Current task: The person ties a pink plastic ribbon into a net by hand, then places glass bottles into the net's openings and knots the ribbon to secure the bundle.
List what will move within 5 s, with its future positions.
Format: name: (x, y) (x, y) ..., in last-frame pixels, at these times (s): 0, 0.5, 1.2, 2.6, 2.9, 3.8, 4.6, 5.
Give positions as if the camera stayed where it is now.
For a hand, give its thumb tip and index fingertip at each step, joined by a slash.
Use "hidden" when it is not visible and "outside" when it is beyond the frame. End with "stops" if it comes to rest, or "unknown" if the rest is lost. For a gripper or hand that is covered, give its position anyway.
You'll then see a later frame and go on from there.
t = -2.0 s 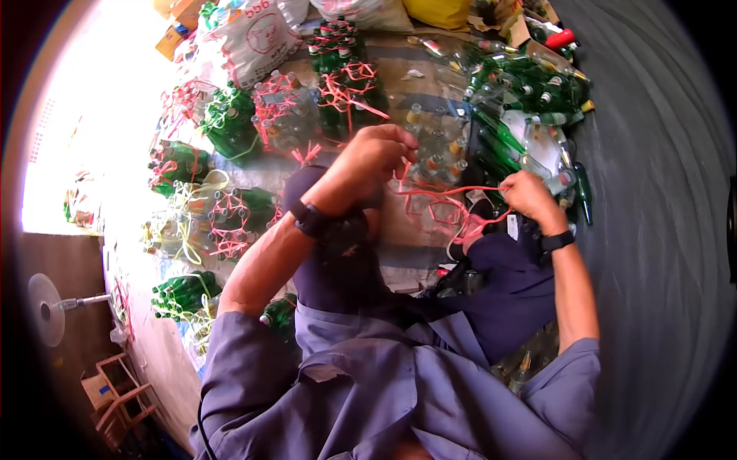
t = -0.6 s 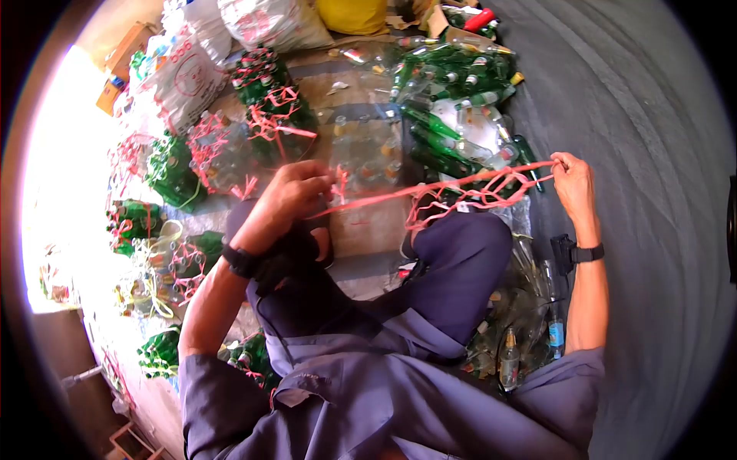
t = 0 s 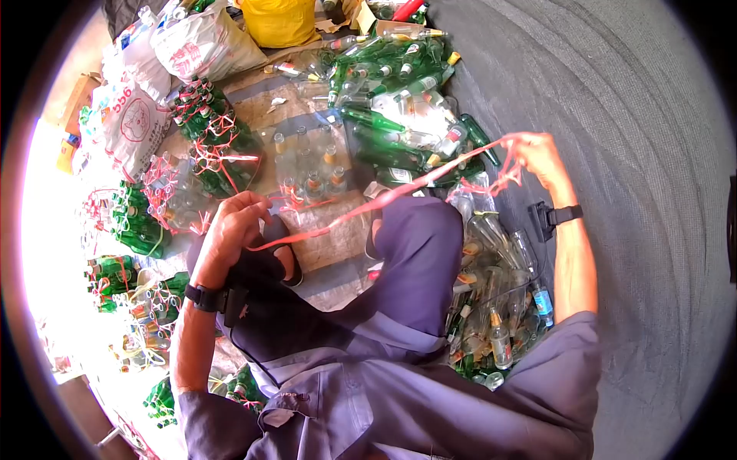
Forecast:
pink plastic ribbon: (415, 186) (398, 187) (321, 193) (318, 199) (322, 185) (365, 178) (399, 217) (389, 237)
left hand: (263, 199)/(267, 203) (268, 194)/(274, 199) (298, 196)/(300, 169) (281, 189)/(291, 191) (274, 183)/(285, 185) (274, 183)/(284, 184) (290, 197)/(297, 198) (309, 214)/(316, 212)
right hand: (511, 155)/(510, 158) (494, 123)/(483, 132) (319, 202)/(341, 214) (355, 202)/(348, 196) (385, 188)/(382, 185) (459, 169)/(456, 178) (508, 241)/(502, 250) (489, 237)/(495, 232)

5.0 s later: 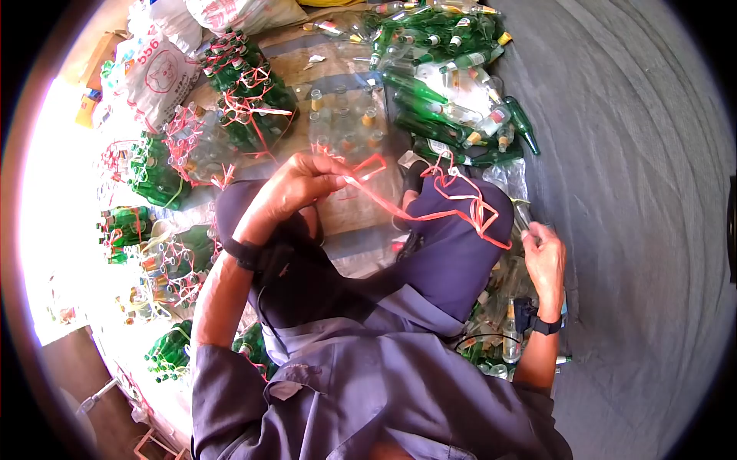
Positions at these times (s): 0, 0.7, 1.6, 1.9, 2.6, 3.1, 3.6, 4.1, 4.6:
pink plastic ribbon: (432, 213) (413, 196) (420, 208) (420, 201) (438, 188) (430, 212) (423, 215) (425, 206) (427, 199)
left hand: (347, 177)/(355, 176) (339, 170)/(347, 169) (337, 196)/(346, 193) (337, 173)/(344, 175) (333, 161)/(341, 164) (343, 179)/(351, 178) (343, 178)/(349, 179) (341, 169)/(346, 173) (313, 132)/(325, 138)
right hand: (528, 228)/(534, 224) (476, 222)/(480, 217) (486, 217)/(483, 205) (485, 217)/(485, 209) (521, 197)/(517, 200) (508, 203)/(505, 205) (497, 203)/(491, 207) (501, 181)/(493, 189) (504, 182)/(495, 192)

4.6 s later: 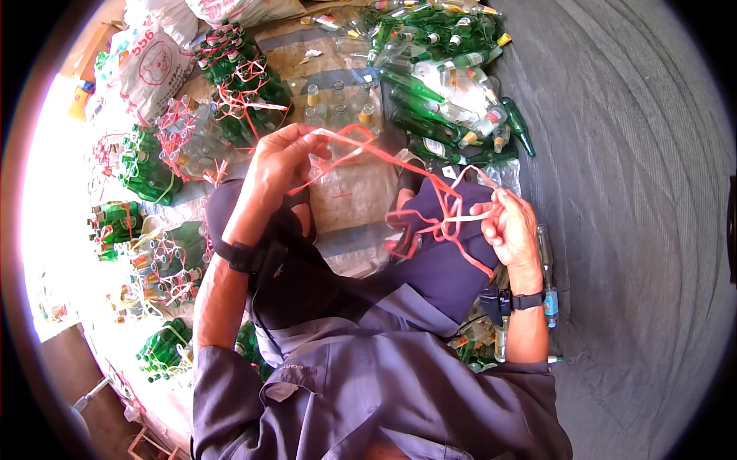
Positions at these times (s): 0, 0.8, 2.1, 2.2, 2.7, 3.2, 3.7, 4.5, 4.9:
pink plastic ribbon: (428, 201) (365, 186) (407, 165) (410, 167) (423, 176) (436, 181) (422, 196) (353, 191) (337, 177)
left hand: (313, 130)/(325, 136) (278, 114)/(292, 113) (258, 114)/(273, 113) (258, 114)/(273, 113) (269, 118)/(282, 119) (282, 119)/(293, 120) (298, 130)/(308, 131) (286, 126)/(300, 126) (269, 119)/(283, 115)
right hand: (504, 186)/(495, 196) (466, 212)/(462, 204) (553, 226)/(538, 234) (555, 226)/(540, 233) (559, 238)/(548, 240) (576, 247)/(567, 243) (538, 263)/(534, 261) (383, 201)/(380, 174) (362, 210)/(364, 209)

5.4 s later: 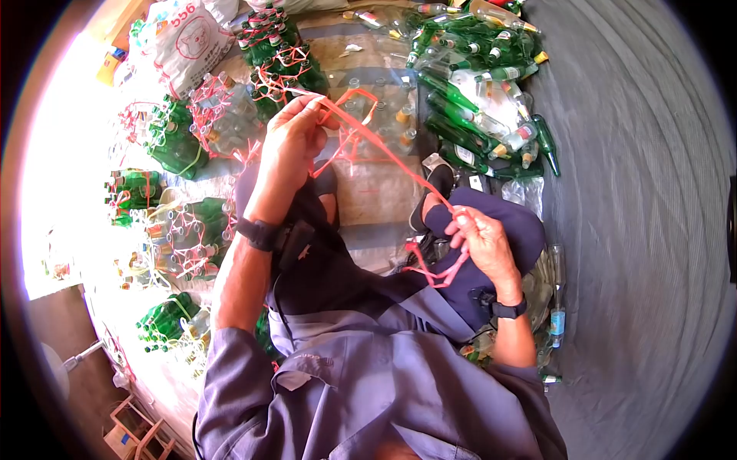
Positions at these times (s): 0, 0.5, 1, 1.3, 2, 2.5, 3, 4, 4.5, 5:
pink plastic ribbon: (409, 175) (467, 187) (478, 212) (476, 245) (424, 258) (410, 248) (404, 244) (397, 236) stops
left hand: (314, 96)/(328, 99) (347, 141)/(351, 144) (354, 186)/(356, 179) (378, 232)/(380, 220) (420, 259)/(420, 246) (394, 226)/(398, 231) (388, 217)/(390, 225) (379, 217)/(380, 223) (387, 217)/(390, 212) (388, 216)/(392, 214)
right hand: (461, 214)/(450, 212) (526, 207)/(498, 214) (550, 220)/(522, 226) (543, 231)/(512, 237) (430, 238)/(422, 253) (427, 239)/(413, 245) (421, 244)/(416, 248) (422, 244)/(417, 248) (411, 242)/(407, 240) (403, 237)/(400, 240)

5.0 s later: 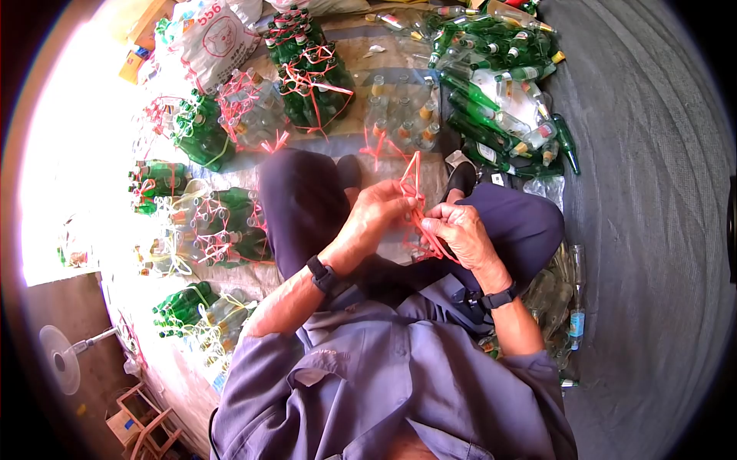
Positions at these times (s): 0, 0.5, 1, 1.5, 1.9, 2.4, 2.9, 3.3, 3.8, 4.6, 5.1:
pink plastic ribbon: (418, 214) (412, 207) (413, 211) (430, 209) (435, 199) (441, 196) (446, 191) (450, 195) (454, 220) stops
left hand: (412, 197)/(415, 196) (410, 189)/(409, 193) (383, 167)/(381, 173) (360, 153)/(360, 153) (366, 155)/(364, 152) (369, 147)/(375, 154) (350, 146)/(359, 146) (374, 166)/(380, 154) (433, 183)/(447, 173) (450, 217)/(462, 195) (433, 205)/(444, 189)
right hand: (426, 218)/(423, 222) (427, 218)/(422, 223) (432, 218)/(423, 219) (460, 216)/(448, 219) (478, 204)/(472, 204) (489, 198)/(482, 204) (493, 202)/(479, 199) (494, 207)/(485, 206) (483, 217)/(475, 218) (471, 216)/(464, 218) (470, 216)/(464, 219)

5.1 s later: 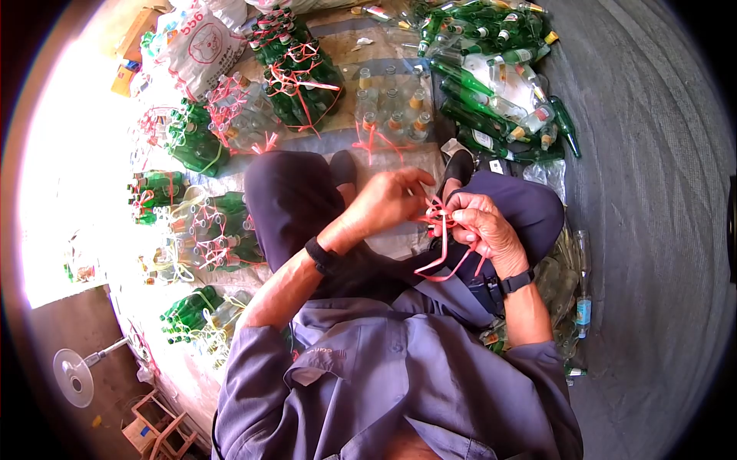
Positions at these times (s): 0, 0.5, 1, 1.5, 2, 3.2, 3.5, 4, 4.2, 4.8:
pink plastic ribbon: (440, 219) (397, 172) (378, 172) (372, 168) (383, 161) (441, 187) (442, 189) (455, 183) (451, 188) (443, 164)
left hand: (421, 199)/(431, 182) (274, 112)/(277, 101) (218, 122)/(219, 112) (198, 135)/(198, 121) (216, 157)/(220, 140) (236, 182)/(248, 176) (370, 187)/(377, 161) (433, 189)/(429, 193) (423, 180)/(422, 189) (379, 137)/(385, 155)
right hand: (459, 210)/(453, 213) (471, 195)/(456, 196) (469, 194)/(468, 196) (470, 190)/(470, 191) (492, 178)/(493, 179) (520, 151)/(512, 154) (507, 143)/(498, 144) (513, 145)/(502, 148) (527, 146)/(519, 145) (595, 162)/(590, 158)

